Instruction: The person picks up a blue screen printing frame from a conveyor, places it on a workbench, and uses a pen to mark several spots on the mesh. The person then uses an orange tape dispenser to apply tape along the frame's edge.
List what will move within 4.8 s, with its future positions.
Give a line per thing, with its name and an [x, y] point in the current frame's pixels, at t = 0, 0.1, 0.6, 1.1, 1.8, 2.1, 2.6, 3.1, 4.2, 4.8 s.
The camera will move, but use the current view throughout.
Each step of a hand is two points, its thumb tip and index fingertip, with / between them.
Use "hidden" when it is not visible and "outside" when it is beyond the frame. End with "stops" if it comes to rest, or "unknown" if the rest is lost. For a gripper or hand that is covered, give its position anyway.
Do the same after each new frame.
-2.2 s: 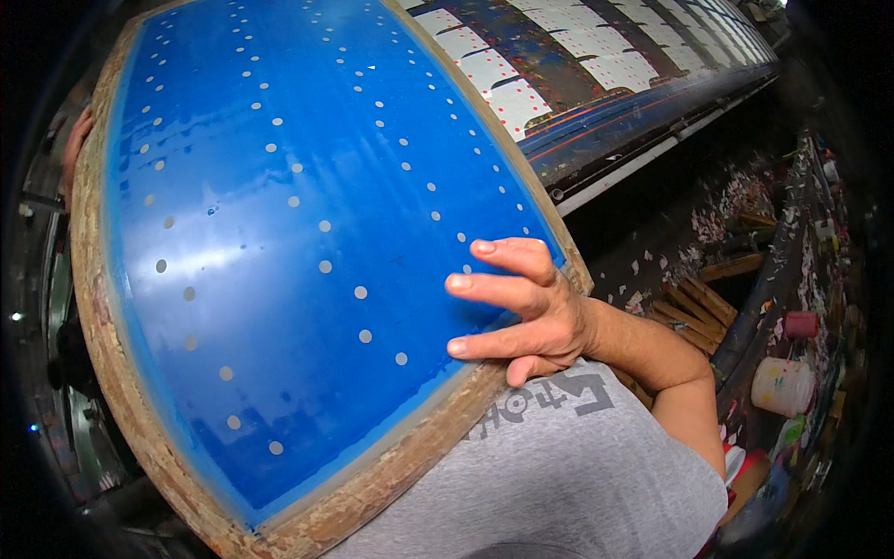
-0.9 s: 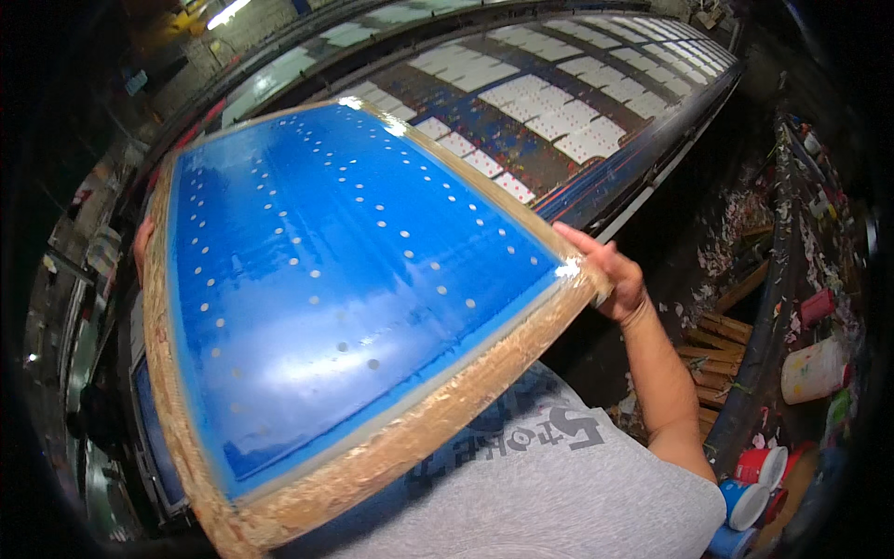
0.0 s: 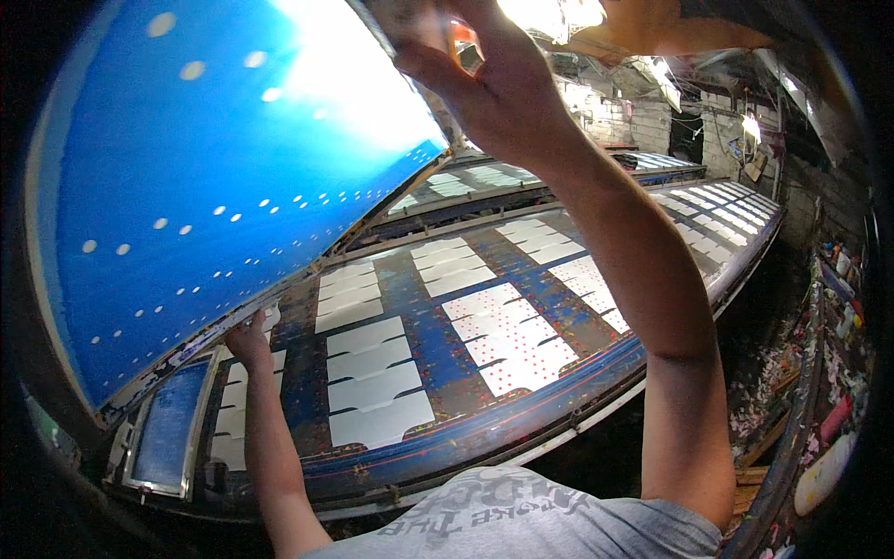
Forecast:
blue screen printing frame: [223, 161] [216, 161] [222, 222] [259, 242] [299, 304] [365, 314] [471, 341] [482, 350] [494, 359] [500, 349]
left hand: [256, 311]/[241, 305] [254, 319]/[238, 312] [234, 350]/[218, 341] [227, 382]/[216, 367] [204, 381]/[192, 367] [241, 348]/[234, 338] [362, 346]/[360, 341] [380, 361]/[379, 357] [387, 377]/[387, 376] [404, 371]/[389, 361]
right hand: [387, 68]/outside [339, 42]/outside [314, 115]/[314, 67] [270, 128]/[285, 109] [335, 175]/[342, 182] [434, 231]/[433, 227] [540, 285]/[537, 283] [551, 294]/[548, 292] [560, 298]/[560, 292] [632, 326]/[630, 314]

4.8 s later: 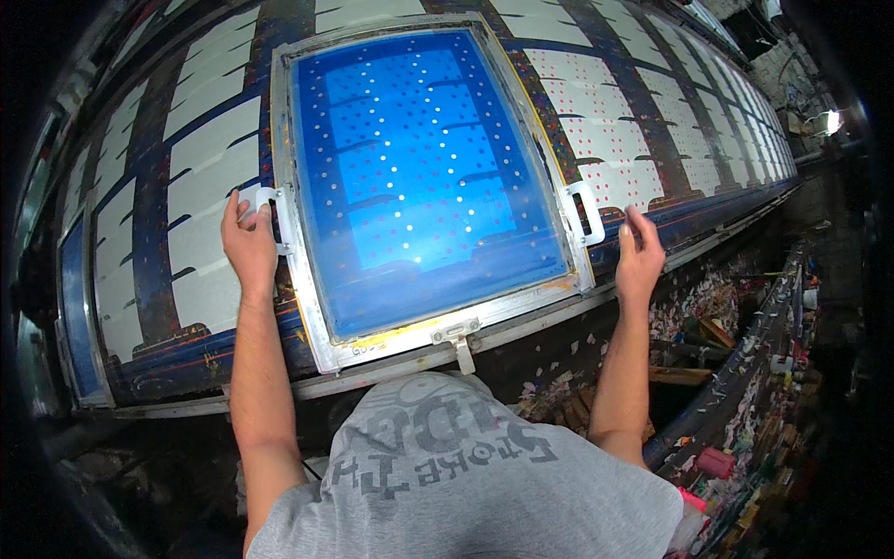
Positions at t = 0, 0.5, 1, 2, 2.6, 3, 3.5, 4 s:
left hand: [259, 205]/[239, 190] [300, 525]/[277, 548] [260, 431]/[244, 455] [279, 235]/[262, 217] [279, 230]/[260, 212] [277, 230]/[257, 213] [267, 228]/[245, 213] [357, 270]/[356, 280]
right hand: [622, 227]/[629, 207] [559, 300]/[558, 283] [543, 324]/[541, 311] [588, 268]/[587, 253] [570, 290]/[567, 277] [562, 302]/[559, 292] [578, 310]/[577, 304] [496, 417]/[507, 427]

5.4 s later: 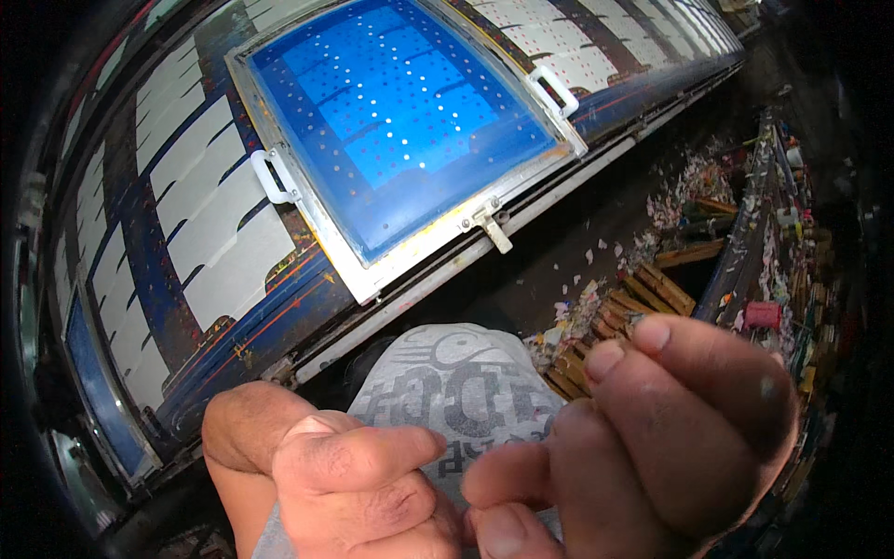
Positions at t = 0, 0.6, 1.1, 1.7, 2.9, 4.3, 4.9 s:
black marker pen: hidden hidden hidden hidden outside [619, 278] [576, 205]
left hand: outside/[457, 501] [484, 324]/[470, 314] [749, 327]/[802, 323] [583, 490]/[595, 473] outside [619, 395]/[610, 388] [555, 229]/[545, 204]
right hand: [503, 484]/[533, 476] [513, 244]/[499, 226] [531, 247]/[538, 241] [551, 335]/[558, 327] outside [612, 279]/[617, 275] [569, 214]/[571, 201]

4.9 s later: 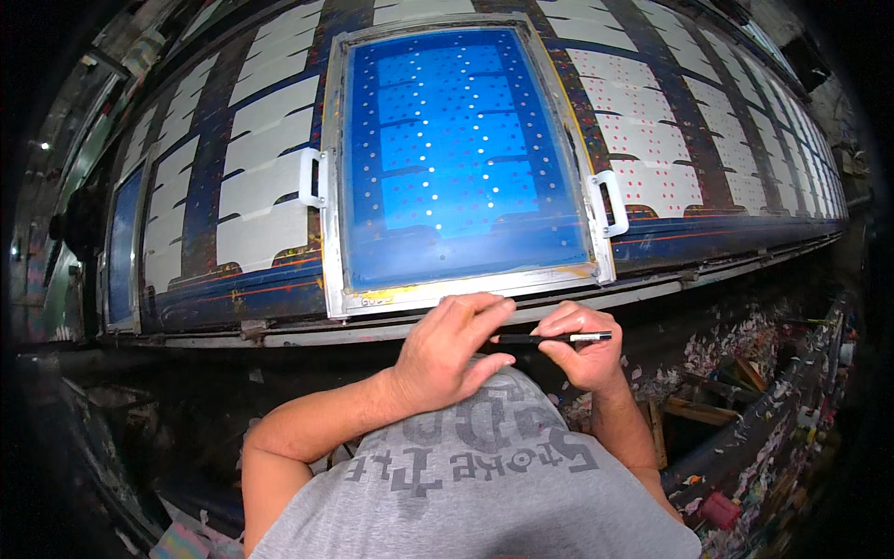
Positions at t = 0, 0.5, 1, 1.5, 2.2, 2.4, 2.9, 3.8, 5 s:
black marker pen: [550, 338] [494, 299] [429, 283] [402, 260] [478, 250] [522, 245] [592, 236] [562, 222] [439, 255]
left hand: [506, 352]/[506, 326] [359, 309]/[357, 305] [323, 295]/[322, 284] [324, 292]/[322, 279] [320, 295]/[317, 280] [319, 294]/[316, 280] [317, 296]/[314, 282] [324, 296]/[320, 284] [330, 294]/[325, 282]
right hand: [538, 343]/[546, 332] [488, 302]/[487, 294] [429, 286]/[426, 276] [398, 264]/[398, 255] [474, 254]/[476, 246] [521, 247]/[523, 240] [587, 233]/[591, 229] [560, 223]/[560, 215] [434, 260]/[434, 253]

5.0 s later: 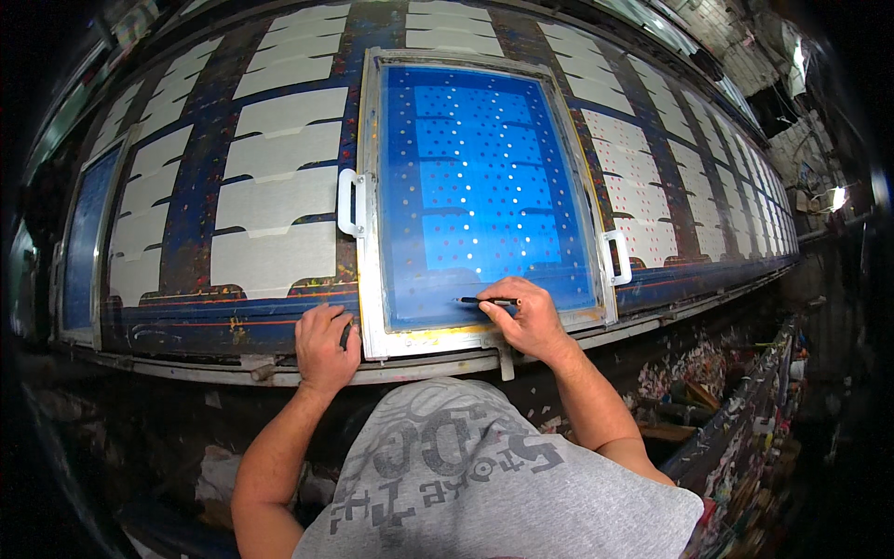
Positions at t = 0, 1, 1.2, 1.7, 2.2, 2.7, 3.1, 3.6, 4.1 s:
black marker pen: [490, 300] [455, 122] [443, 94] [474, 103] [593, 209] [665, 305] [636, 287] [619, 263] [631, 270]
left hand: [353, 331]/[349, 318] [356, 336]/[351, 322] [353, 339]/[349, 325] [348, 340]/[347, 327] [452, 461]/[472, 480] [398, 498]/[418, 522] [343, 258]/[336, 233] [338, 206]/[321, 194] [329, 213]/[314, 198]
right hand: [486, 305]/[485, 298] [451, 128]/[447, 120] [440, 97]/[437, 92] [469, 100]/[471, 104] [600, 187]/[604, 207] [650, 296]/[645, 295] [635, 289]/[631, 278] [621, 257]/[618, 260] [628, 261]/[628, 265]

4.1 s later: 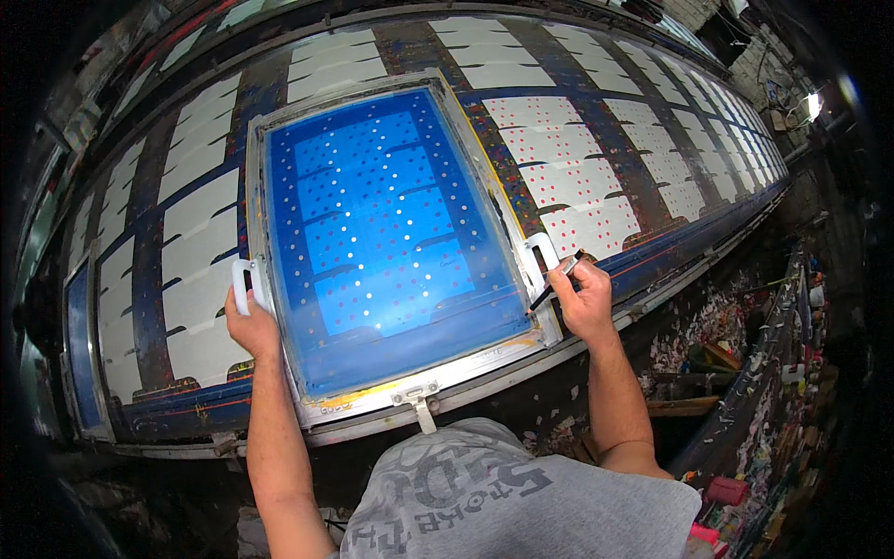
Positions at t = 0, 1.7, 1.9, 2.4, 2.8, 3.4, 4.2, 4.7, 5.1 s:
black marker pen: [557, 281] [543, 271] [544, 272] [535, 273] [466, 187] [298, 133] [351, 112] [413, 100] [445, 92]
left hand: [247, 296]/[232, 285] [249, 308]/[233, 287] [249, 305]/[234, 284] [253, 304]/[236, 284] [254, 306]/[237, 286] [255, 312]/[238, 292] stops
right hand: [550, 272]/[553, 275] [543, 275]/[540, 265] [540, 272]/[538, 265] [535, 272]/[535, 268] [466, 190]/[460, 185] [293, 134]/[297, 132] [345, 110]/[354, 115] [409, 95]/[416, 101] [439, 91]/[446, 95]

